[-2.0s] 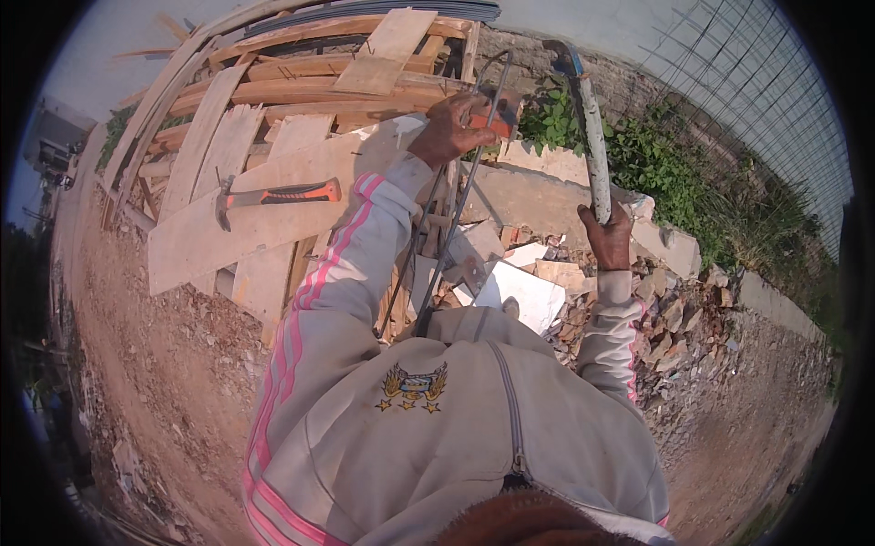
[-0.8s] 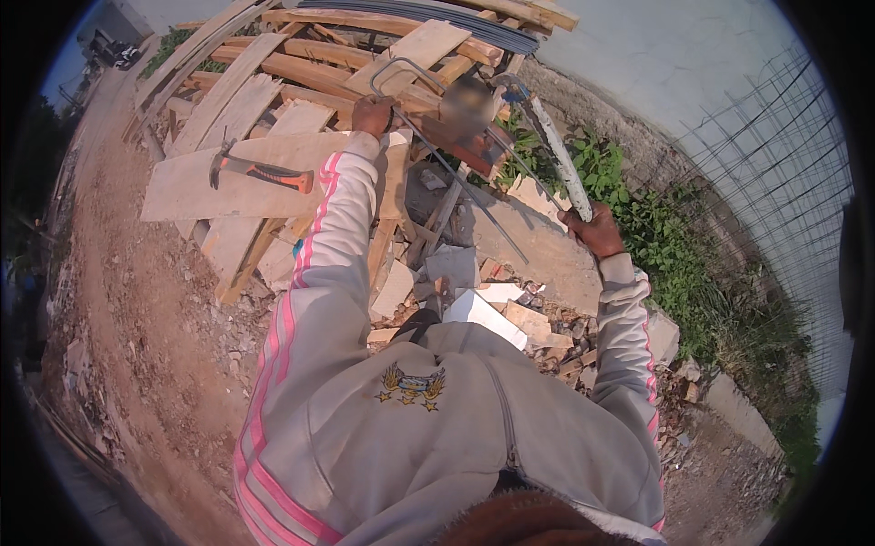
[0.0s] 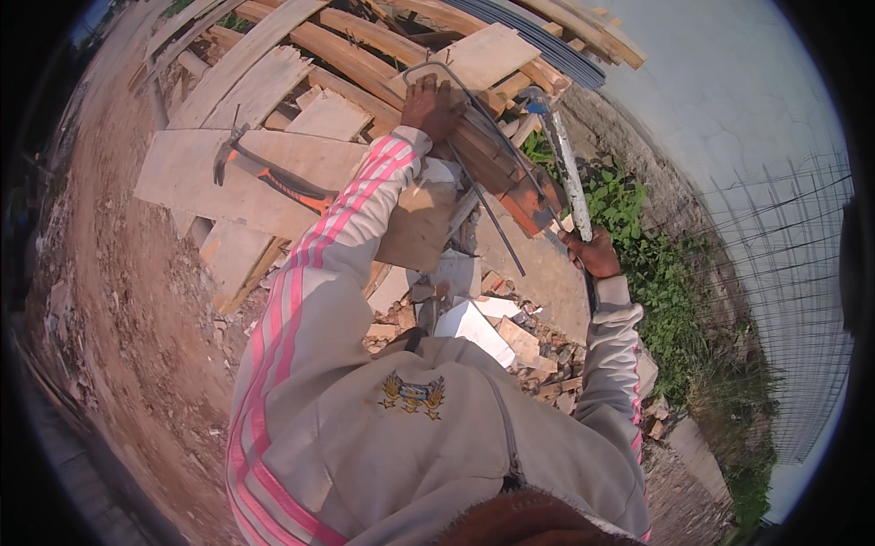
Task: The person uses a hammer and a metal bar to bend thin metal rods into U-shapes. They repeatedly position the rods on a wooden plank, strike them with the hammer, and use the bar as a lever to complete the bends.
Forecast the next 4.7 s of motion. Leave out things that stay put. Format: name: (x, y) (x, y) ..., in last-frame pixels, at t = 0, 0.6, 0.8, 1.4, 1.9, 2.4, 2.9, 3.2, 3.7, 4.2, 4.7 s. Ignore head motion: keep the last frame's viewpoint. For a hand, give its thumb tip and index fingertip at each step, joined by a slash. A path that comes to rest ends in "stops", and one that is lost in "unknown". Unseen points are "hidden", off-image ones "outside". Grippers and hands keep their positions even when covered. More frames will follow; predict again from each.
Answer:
white metal bending bar with blue hooked head: (577, 205) (577, 203) (574, 203) (633, 228) (626, 267) (620, 230) (622, 239) (629, 249) (602, 310) (576, 343) (595, 332)
left hand: (463, 107)/(445, 81) (467, 102)/(450, 73) (462, 102)/(445, 71) (462, 104)/(438, 63) unknown
right hand: (561, 235)/(569, 241) (562, 237)/(572, 244) (559, 235)/(566, 240) (616, 260)/(626, 255) (632, 286)/(637, 277) (638, 238)/(643, 227) (639, 246)/(641, 234) (644, 257)/(646, 243) (605, 332)/(615, 327) (564, 355)/(585, 354) (586, 348)/(602, 345)

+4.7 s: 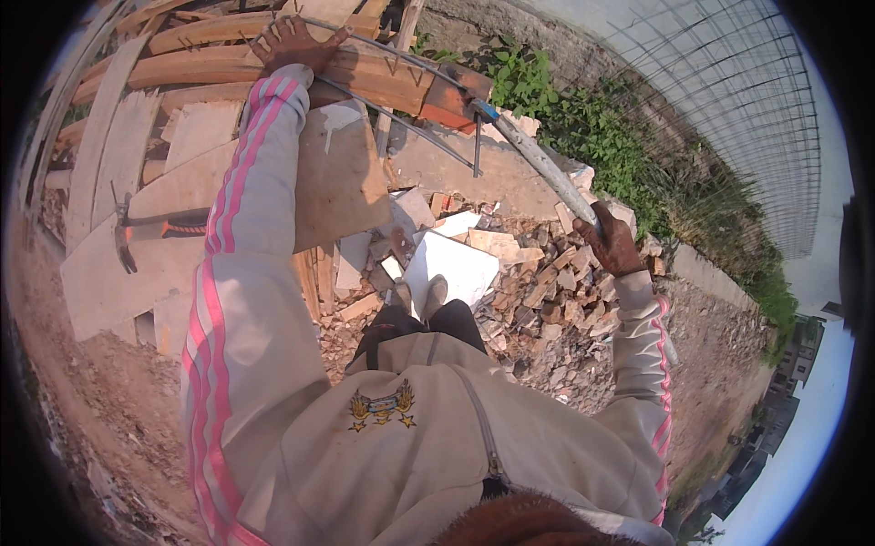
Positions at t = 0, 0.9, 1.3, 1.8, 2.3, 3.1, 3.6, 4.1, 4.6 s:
white metal bending bar with blue hooked head: (577, 202) (566, 222) (542, 242) (529, 246) (546, 241) (528, 249) (514, 171) (533, 131) (515, 95)
bent thin metal rod: (376, 79) (379, 75) (380, 72) (377, 68) (374, 68) (380, 69) (370, 72) (380, 39) (367, 66)
left hand: (345, 35)/(293, 13) (351, 33)/(298, 12) (355, 31)/(302, 10) (354, 30)/(298, 12) (352, 32)/(299, 11) (356, 31)/(301, 9) (378, 58)/(383, 41) (370, 16)/(376, 4) (341, 95)/(340, 77)
right hand: (578, 221)/(589, 212) (561, 244)/(583, 228) (529, 256)/(555, 250) (517, 255)/(543, 259) (533, 253)/(558, 250) (510, 260)/(536, 262) (493, 184)/(492, 189) (508, 133)/(507, 138) (491, 103)/(496, 101)

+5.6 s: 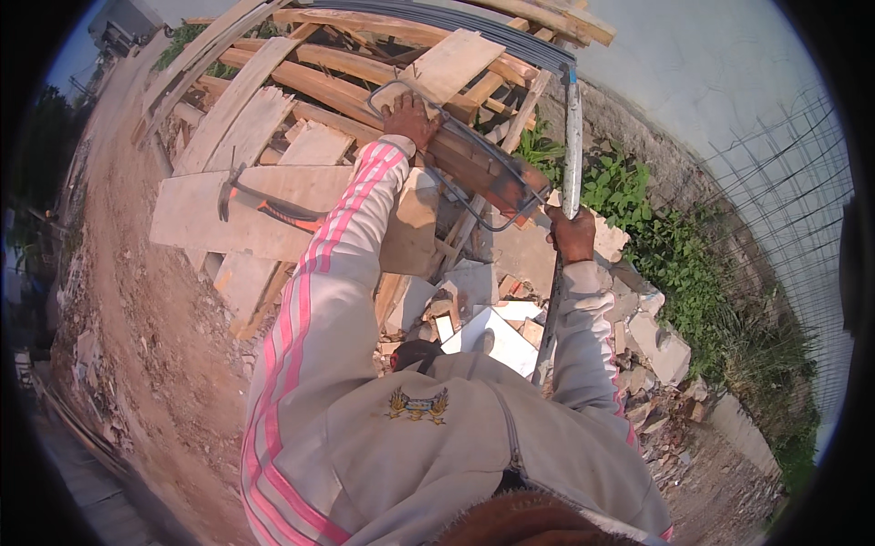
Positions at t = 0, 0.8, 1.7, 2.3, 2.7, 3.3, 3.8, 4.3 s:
white metal bending bar with blue hooked head: (570, 198) (563, 203) (622, 256) (636, 218) (634, 215) (624, 240) (580, 319) (576, 325)
bent thin metal rod: (451, 153) (463, 157) hidden hidden hidden hidden hidden (469, 148)
right hand: (547, 207)/(554, 214) (544, 210)/(545, 212) (633, 279)/(641, 274) (649, 223)/(651, 210) (647, 220)/(645, 203) (635, 250)/(637, 237) (576, 338)/(588, 337) (568, 354)/(585, 349)

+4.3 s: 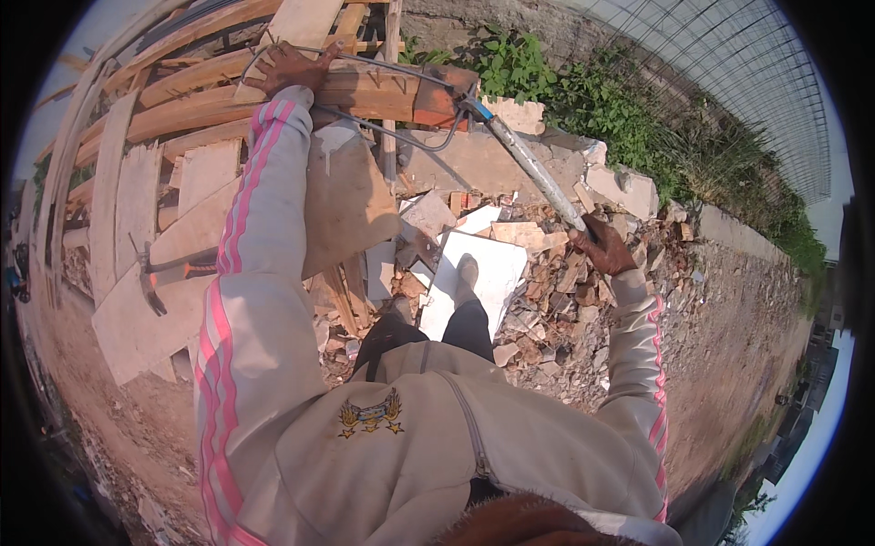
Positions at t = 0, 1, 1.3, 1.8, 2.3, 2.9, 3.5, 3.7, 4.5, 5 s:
white metal bending bar with blue hooked head: (561, 205) (543, 229) (527, 253) (541, 243) (531, 245) (482, 271) (463, 274) (498, 289) (567, 204) (605, 121)
bent thin metal rod: (358, 89) (359, 84) (364, 78) (366, 84) (364, 86) (368, 87) (354, 70) (362, 80) (356, 84) (353, 71)
left hand: (340, 50)/(279, 41) (341, 45)/(282, 38) (350, 44)/(291, 33) (350, 46)/(293, 37) (351, 49)/(292, 37) (353, 51)/(294, 39) (339, 41)/(302, 32) (346, 46)/(325, 27) (448, 136)/(432, 109) (491, 85)/(485, 60)
right hand: (571, 235)/(579, 222) (560, 338)/(580, 348) (521, 366)/(538, 377) (553, 351)/(566, 357) (541, 371)/(545, 379) (454, 399)/(459, 405) (451, 365)/(470, 348) (477, 376)/(486, 360) (555, 261)/(562, 271) (573, 175)/(580, 176)

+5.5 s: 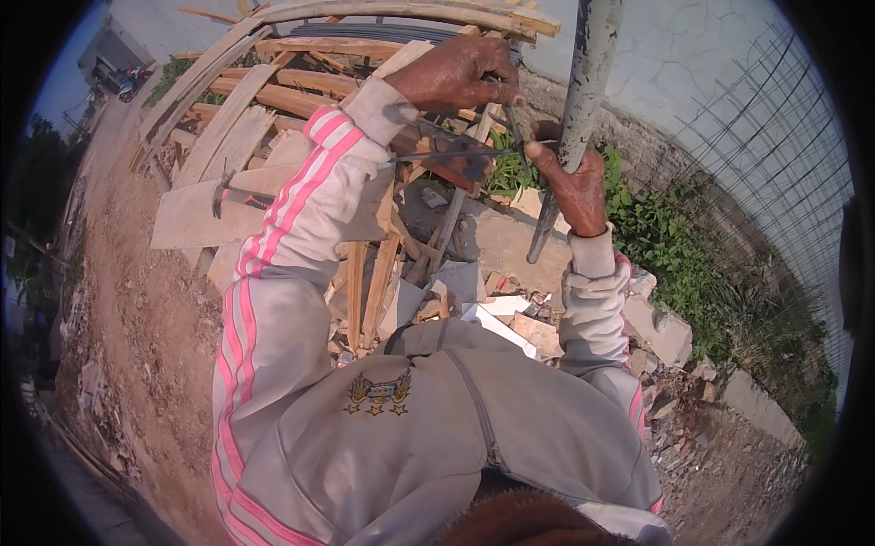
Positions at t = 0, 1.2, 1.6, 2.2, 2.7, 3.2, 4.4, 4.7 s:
white metal bending bar with blue hooked head: (588, 82) (506, 133) (495, 140) (497, 145) (509, 153) (496, 154) (513, 146) (584, 184)
bent thin metal rod: (472, 130) (386, 217) (394, 224) stops
left hand: (516, 98)/(512, 84) (439, 209)/(412, 151) (453, 207)/(415, 158) (451, 211)/(418, 162) (459, 212)/(423, 164) (451, 203)/(420, 158) (456, 199)/(424, 153) (457, 200)/(425, 152)
right hand: (529, 147)/(537, 135) (483, 164)/(492, 160) (483, 162)/(490, 157) (484, 165)/(480, 155) (489, 163)/(498, 172) (478, 168)/(482, 172) (515, 176)/(521, 173) (609, 219)/(609, 204)

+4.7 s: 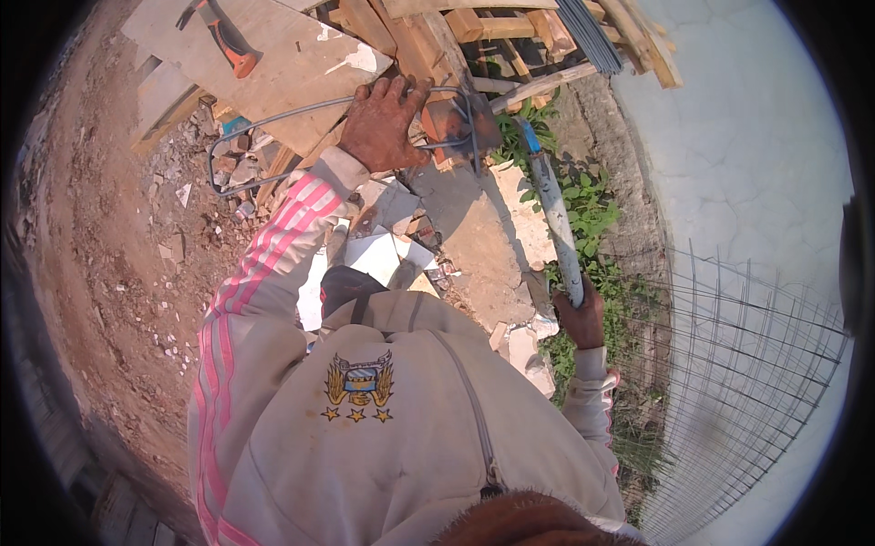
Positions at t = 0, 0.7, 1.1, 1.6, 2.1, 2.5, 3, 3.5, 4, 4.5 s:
white metal bending bar with blue hooked head: (563, 239) (573, 217) (573, 208) (570, 225) (524, 270) (485, 309) (493, 304) (437, 304) (436, 331) (433, 326)
bent thin metal rod: (339, 136) (335, 135) (333, 133) (340, 138) (355, 160) (371, 155) (378, 156) (362, 169) (361, 185) (359, 181)
left hand: (422, 155)/(428, 81) (426, 152)/(422, 80) (424, 151)/(422, 81) (434, 158)/(431, 83) (446, 171)/(447, 103) (438, 176)/(453, 106) (434, 172)/(452, 98) (443, 180)/(463, 103) (452, 191)/(471, 118) (444, 185)/(466, 108)
right hand: (556, 292)/(568, 276) (602, 265)/(607, 259) (605, 256)/(609, 248) (598, 264)/(604, 257) (527, 322)/(536, 314) (463, 335)/(482, 341) (474, 408)/(460, 422) (375, 390)/(377, 401) (376, 393)/(382, 402) (369, 413)/(361, 427)

